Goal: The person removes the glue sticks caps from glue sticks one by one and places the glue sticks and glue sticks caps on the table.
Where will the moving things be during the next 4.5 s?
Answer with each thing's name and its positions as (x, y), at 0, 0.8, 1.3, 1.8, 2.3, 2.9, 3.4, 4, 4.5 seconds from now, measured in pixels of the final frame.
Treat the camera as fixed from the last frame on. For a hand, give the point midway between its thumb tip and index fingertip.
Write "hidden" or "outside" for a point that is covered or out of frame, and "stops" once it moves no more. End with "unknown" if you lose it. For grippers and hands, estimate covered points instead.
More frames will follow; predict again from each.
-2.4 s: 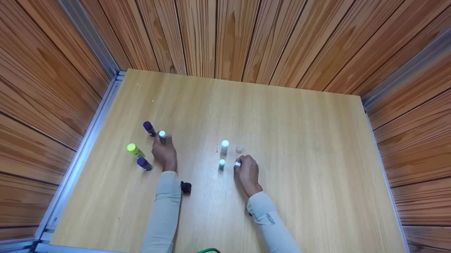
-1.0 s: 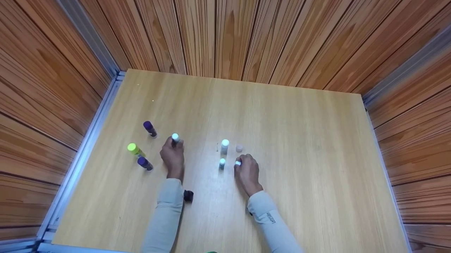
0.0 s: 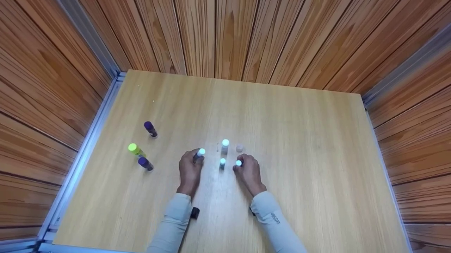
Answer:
teal glue stick: (197, 156) (212, 149) (220, 150) (221, 150) (220, 151) (218, 152) (223, 151) (221, 151) (219, 154)
white glue stick cap: (202, 152) (221, 151) (227, 152) (228, 152) (228, 153) (227, 154) (229, 152) (229, 152) (227, 156)
left hand: (205, 154) (217, 147) (223, 147) (225, 148) (226, 149) (225, 150) (226, 147) (228, 150) (226, 153)
right hand: (239, 164) (235, 149) (232, 152) (231, 151) (230, 153) (228, 154) (232, 151) (229, 153) (228, 157)

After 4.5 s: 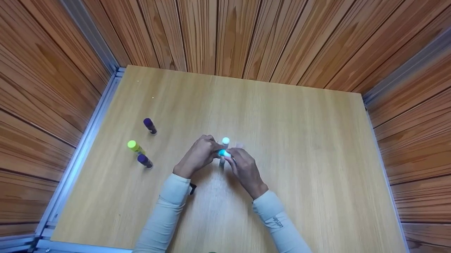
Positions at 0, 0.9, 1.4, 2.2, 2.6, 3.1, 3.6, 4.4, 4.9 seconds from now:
teal glue stick: (220, 153) (223, 151) (221, 152) (226, 152) (224, 155) (225, 153) (227, 154) (216, 141) (211, 144)
white glue stick cap: (228, 155) (231, 152) (230, 155) (234, 152) (231, 157) (234, 153) (234, 157) (253, 149) (256, 151)
left hand: (227, 151) (229, 150) (228, 152) (232, 151) (230, 156) (231, 153) (233, 155) (223, 143) (217, 145)
right hand: (228, 155) (231, 152) (229, 155) (232, 153) (231, 157) (233, 154) (234, 158) (255, 148) (256, 151)

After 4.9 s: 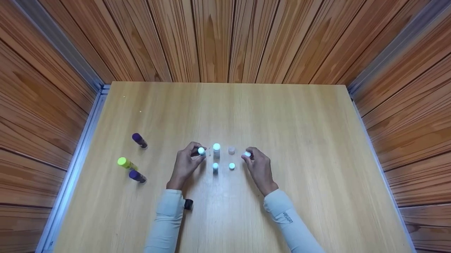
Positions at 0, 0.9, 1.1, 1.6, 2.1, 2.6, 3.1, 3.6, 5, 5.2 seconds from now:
white glue stick cap: (247, 154) (241, 158) stops
left hand: (208, 152) (206, 157) (207, 158) (208, 158) (208, 158) (209, 157) (208, 157) (189, 155) (142, 139) (143, 137)

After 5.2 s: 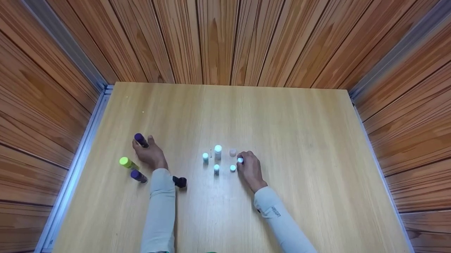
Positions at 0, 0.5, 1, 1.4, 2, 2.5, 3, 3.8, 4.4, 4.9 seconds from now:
purple glue stick: (144, 143) (144, 144) (150, 146) (159, 148) (172, 154) (177, 161) (182, 168) (192, 178) (202, 181) (211, 182)
purple glue stick cap: (139, 137) (141, 138) (148, 140) (159, 142) (172, 148) (179, 156) (185, 164) (198, 174) (210, 176) (220, 178)
left hand: (145, 138) (149, 140) (156, 141) (168, 144) (181, 152) (187, 159) (192, 166) (202, 176) (210, 178) (218, 180)
right hand: (241, 160) (242, 160) (242, 160) (242, 159) (244, 160) (244, 162) (246, 164) (243, 166) (239, 169) (235, 172)

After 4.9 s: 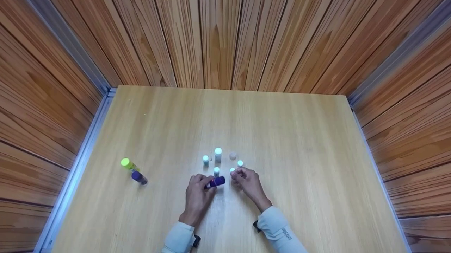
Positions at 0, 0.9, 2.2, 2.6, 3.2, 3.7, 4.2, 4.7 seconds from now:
purple glue stick: (211, 184) (218, 184) (211, 183) (207, 181) (197, 180) (198, 179) (201, 176) (201, 176)
purple glue stick cap: (220, 181) (226, 184) (231, 180) (236, 176) (241, 174) (235, 181) stops
left hand: (217, 182) (222, 182) (213, 182) (211, 181) (206, 180) (206, 178) (208, 176) (208, 175)

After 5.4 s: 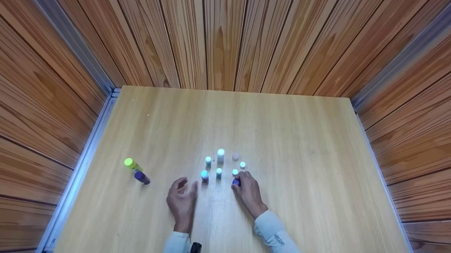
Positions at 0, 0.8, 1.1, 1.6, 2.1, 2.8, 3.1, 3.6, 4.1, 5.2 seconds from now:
purple glue stick: (146, 181) (146, 181) (146, 181) (142, 183) (151, 187) (171, 193) (185, 198) (206, 196) (212, 194) (217, 195)
purple glue stick cap: (139, 176) (139, 176) (139, 176) (140, 176) (149, 181) (170, 187) (186, 191) (211, 191) (219, 191) (227, 192)
left hand: (194, 181) (144, 180) (143, 178) (149, 177) (160, 182) (179, 187) (194, 192) (214, 192) (219, 192) (219, 196)
right hand: (238, 182) (238, 182) (239, 182) (238, 182) (238, 182) (237, 181) (236, 180) (234, 177) (225, 187) (226, 193)

